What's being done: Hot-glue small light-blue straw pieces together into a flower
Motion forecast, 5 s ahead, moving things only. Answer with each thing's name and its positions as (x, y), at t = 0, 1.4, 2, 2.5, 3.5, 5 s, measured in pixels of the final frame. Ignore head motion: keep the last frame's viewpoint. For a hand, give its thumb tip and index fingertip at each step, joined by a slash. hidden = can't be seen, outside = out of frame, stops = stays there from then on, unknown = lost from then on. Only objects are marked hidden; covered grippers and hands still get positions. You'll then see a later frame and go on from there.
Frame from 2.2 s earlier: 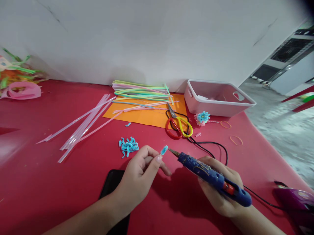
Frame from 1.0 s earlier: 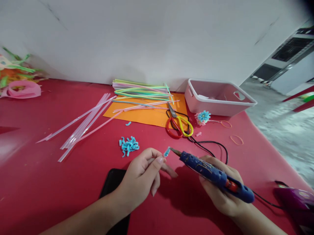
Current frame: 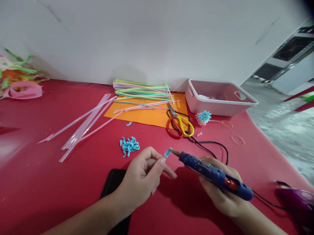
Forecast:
blue hot glue gun: (214, 175) (215, 176) (213, 183) (215, 187) (223, 181) (194, 159)
light-blue straw flower core on a thin stem: (168, 153) (168, 154) (167, 152) (169, 155) (171, 157) (133, 119)
left hand: (167, 156)/(160, 166) (167, 157)/(161, 166) (167, 155)/(162, 166) (172, 157)/(160, 167) (165, 161)/(163, 171) (135, 127)/(134, 132)
right hand: (202, 173)/(200, 175) (202, 173)/(200, 174) (202, 181)/(196, 172) (203, 184)/(198, 174) (205, 180)/(200, 173) (201, 163)/(192, 153)

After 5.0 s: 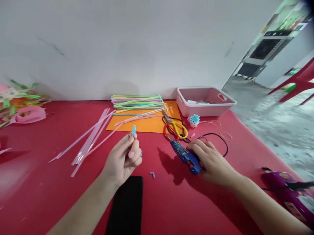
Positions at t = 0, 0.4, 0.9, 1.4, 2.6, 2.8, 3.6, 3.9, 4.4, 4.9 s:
light-blue straw flower core on a thin stem: (134, 131) (140, 143) (151, 143) (161, 160) (177, 179) (176, 178) (175, 178) (177, 175) (176, 176) (177, 178)
small light-blue straw piece: (153, 174) (153, 174) (162, 170) (173, 165) (184, 173) (181, 177) (177, 175) (178, 173) (178, 175) (179, 177)
left hand: (137, 137)/(136, 142) (146, 148)/(138, 154) (153, 148)/(149, 150) (161, 167)/(157, 174) (177, 185)/(169, 192) (178, 185)/(168, 192) (173, 183)/(168, 191) (177, 180)/(172, 181) (177, 180)/(172, 187) (179, 182)/(172, 190)
right hand: (197, 161)/(187, 153) (206, 166)/(191, 158) (156, 174)/(153, 177) (174, 166)/(170, 164) (188, 174)/(188, 174) (186, 176)/(185, 177) (185, 177)/(182, 180) (187, 175)/(183, 178) (180, 177)/(182, 177) (181, 180)/(182, 180)

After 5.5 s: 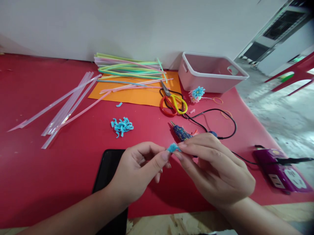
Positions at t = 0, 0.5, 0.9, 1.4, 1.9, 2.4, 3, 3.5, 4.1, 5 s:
light-blue straw flower core on a thin stem: (172, 148) (172, 149) (173, 151) (173, 152) (172, 151) (170, 146) (178, 161) (180, 166) (181, 166) (174, 153)
small light-blue straw piece: (120, 104) (120, 104) (120, 104) (120, 104) (120, 104) (120, 104) (120, 104) (120, 104) (120, 104) (173, 121)
pile of light-blue straw pieces: (122, 126) (122, 126) (122, 126) (122, 126) (122, 126) (122, 126) (122, 126) (120, 130) (149, 139) (149, 139)
left hand: (173, 152)/(168, 160) (176, 153)/(166, 164) (176, 154)/(166, 168) (176, 155)/(166, 168) (172, 154)/(165, 167) (173, 149)/(165, 162) (185, 170)/(175, 176) (187, 174)/(176, 176) (190, 175)/(176, 179) (179, 160)/(170, 167)
right hand: (180, 152)/(179, 152) (179, 152)/(181, 155) (181, 152)/(180, 155) (182, 152)/(180, 156) (180, 152)/(181, 156) (183, 157)/(179, 152) (145, 134)/(142, 135) (113, 134)/(106, 132) (136, 121)/(130, 122) (166, 126)/(171, 117)

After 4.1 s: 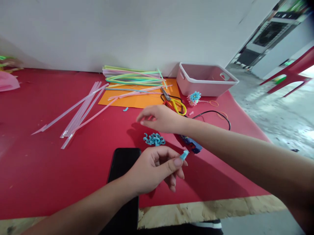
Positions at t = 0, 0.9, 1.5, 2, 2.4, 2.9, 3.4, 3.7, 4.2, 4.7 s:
blue hot glue gun: (190, 143) (190, 143) (190, 143) (190, 143) (190, 143) (190, 143) (188, 136) (228, 128) (213, 140) (211, 142)
light-blue straw flower core on a thin stem: (184, 155) (178, 145) (175, 145) (176, 145) (176, 146) (171, 139) (163, 132) (163, 132) (171, 138) (174, 141)
small light-blue straw piece: (126, 109) (175, 119) (189, 139) (184, 149) (183, 151) (181, 149) (173, 142) (172, 142) (178, 150) (180, 154)
left hand: (191, 159)/(181, 168) (183, 149)/(175, 158) (177, 147)/(174, 152) (181, 149)/(178, 153) (181, 152)/(178, 157) (177, 146)/(173, 151) (169, 137)/(166, 144) (170, 138)/(166, 146) (175, 144)/(171, 153) (177, 147)/(173, 155)
right hand: (143, 122)/(137, 123) (169, 124)/(174, 117) (187, 137)/(182, 140) (188, 151)/(183, 149) (188, 157)/(187, 155) (194, 146)/(191, 129) (201, 141)/(190, 132) (210, 135)/(208, 130) (210, 151)/(209, 148) (212, 152)/(207, 148)

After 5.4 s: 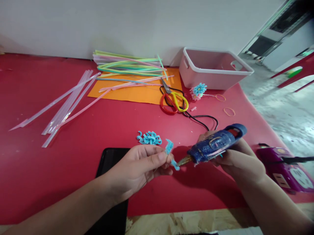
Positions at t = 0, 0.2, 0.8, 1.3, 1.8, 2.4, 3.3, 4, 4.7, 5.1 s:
blue hot glue gun: (215, 145) (213, 145) (213, 146) (212, 149) (188, 133) (183, 132) stops
light-blue straw flower core on a thin stem: (169, 147) (169, 147) (168, 146) (168, 145) (160, 138) (164, 143) (172, 152) (174, 156) stops
small light-blue straw piece: (175, 165) (176, 166) (174, 164) (173, 163) (168, 155) (173, 160) (179, 154) stops
left hand: (173, 156)/(167, 163) (173, 156)/(168, 162) (172, 154)/(167, 162) (171, 154)/(167, 161) (165, 147)/(163, 157) (170, 156)/(165, 160) (177, 159)/(171, 165) (178, 162)/(172, 165) (176, 162)/(170, 166) (176, 161)/(172, 165)
right hand: (214, 157)/(212, 153) (211, 156)/(210, 152) (212, 157)/(208, 155) (212, 160)/(209, 156) (204, 141)/(189, 129) (179, 161)/(176, 160) (186, 153)/(185, 156) (184, 155)/(183, 157) (185, 158)/(184, 158) (182, 157)/(183, 158)

